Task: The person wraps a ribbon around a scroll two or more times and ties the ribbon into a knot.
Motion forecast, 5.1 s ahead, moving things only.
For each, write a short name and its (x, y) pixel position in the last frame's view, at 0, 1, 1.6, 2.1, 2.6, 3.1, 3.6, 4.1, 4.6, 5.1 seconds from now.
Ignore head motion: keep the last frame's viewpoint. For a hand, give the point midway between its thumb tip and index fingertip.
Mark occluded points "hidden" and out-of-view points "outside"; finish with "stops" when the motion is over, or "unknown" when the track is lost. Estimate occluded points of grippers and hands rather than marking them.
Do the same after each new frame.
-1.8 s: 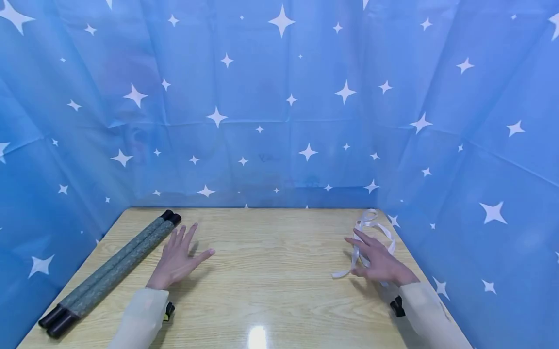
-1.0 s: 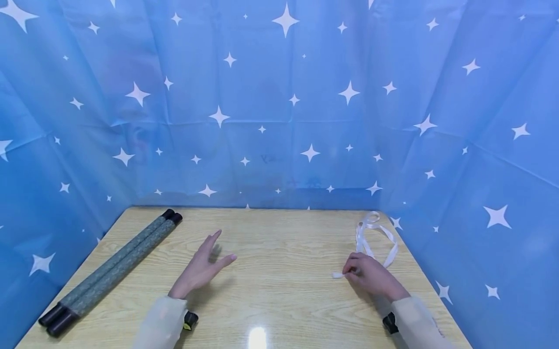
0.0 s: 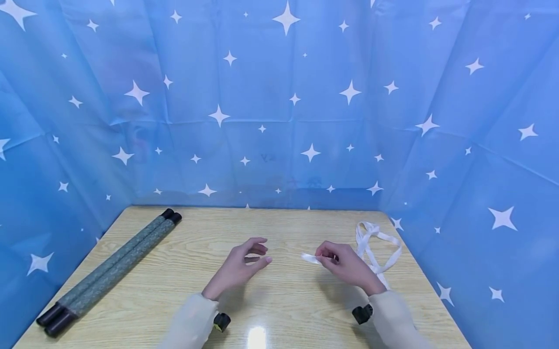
white satin ribbon: (372, 248) (366, 249) (360, 246) (334, 249) (328, 250) (326, 251) (326, 247) (315, 241) (299, 247) (295, 260)
left hand: (276, 250) (297, 262) (283, 251) (268, 242) (253, 235) (236, 227) (222, 225) (206, 228) (187, 240) (183, 253)
right hand: (323, 260) (299, 262) (314, 259) (328, 254) (331, 254) (337, 253) (345, 253) (351, 246) (356, 250) (357, 262)

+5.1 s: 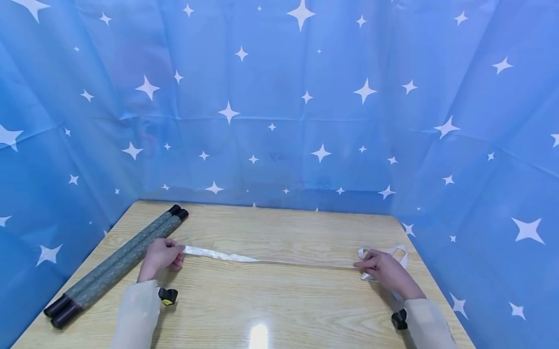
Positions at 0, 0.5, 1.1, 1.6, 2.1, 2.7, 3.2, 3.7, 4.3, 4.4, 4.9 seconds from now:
green rolled scroll with black ends: (125, 259) (125, 259) (125, 259) (125, 257) (125, 257) (140, 255) (169, 254) (210, 259) (264, 261) (270, 262) (289, 266)
left hand: (188, 251) (185, 255) (160, 237) (155, 239) (154, 241) (162, 238) (190, 242) (226, 236) (276, 238) (282, 238) (300, 245)
right hand: (366, 268) (361, 273) (361, 279) stops

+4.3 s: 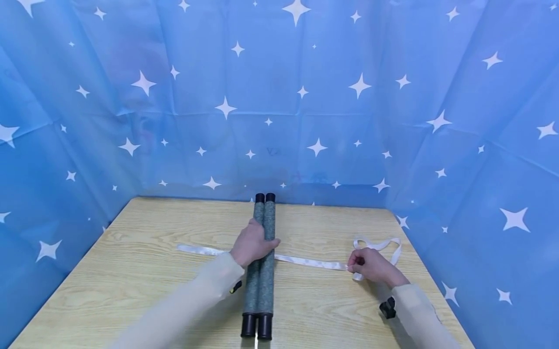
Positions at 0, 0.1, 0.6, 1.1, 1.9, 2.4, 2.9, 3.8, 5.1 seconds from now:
green rolled scroll with black ends: (262, 254) (268, 255) (287, 259) stops
left hand: (274, 232) (280, 232) (297, 238) (298, 242) (279, 229) (254, 243) (244, 252) (240, 256) (195, 239)
right hand: (357, 269) (357, 269) (358, 270) (357, 270) (357, 269) (357, 270) (357, 270) (359, 278) (394, 262)

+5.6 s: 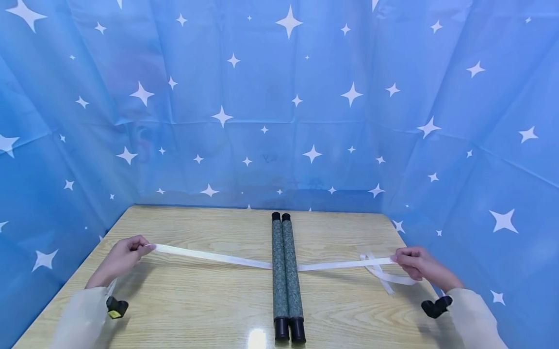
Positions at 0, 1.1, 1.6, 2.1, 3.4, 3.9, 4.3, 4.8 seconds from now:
left hand: (158, 248) (109, 249) (114, 257) (175, 245) (242, 265) (244, 255) (253, 242) (268, 233)
right hand: (407, 262) (425, 259) (411, 258) (384, 254) (359, 272) (353, 263) (347, 248) (335, 235)

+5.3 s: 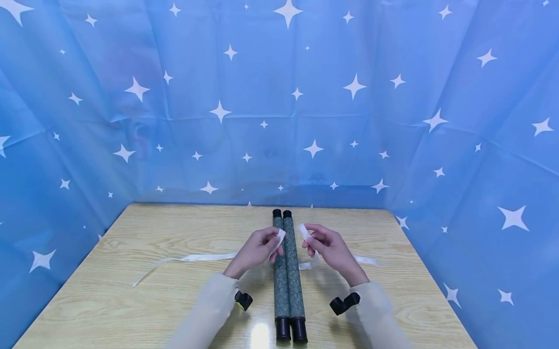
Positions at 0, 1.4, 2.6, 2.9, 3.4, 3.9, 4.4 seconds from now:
white satin ribbon: (303, 264) (291, 246) (294, 244) (294, 243) (282, 239) (284, 241) (287, 242)
right hand: (312, 232) (309, 246) (350, 240) (346, 274) (317, 254) (292, 249) (296, 251)

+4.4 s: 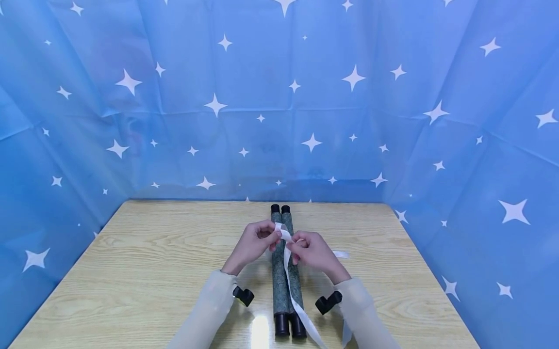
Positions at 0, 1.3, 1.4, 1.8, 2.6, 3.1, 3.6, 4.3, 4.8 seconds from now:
white satin ribbon: (286, 238) (289, 240) (290, 238) (284, 239) (279, 242) (285, 240) (285, 254) stops
left hand: (288, 235) (285, 230) (282, 227) (266, 222) (207, 213) (179, 218) (163, 231) (158, 252) (133, 252)
right hand: (295, 248) (304, 245) (308, 243) (326, 239) (361, 245) (381, 239) (393, 241) (394, 249) (408, 243)

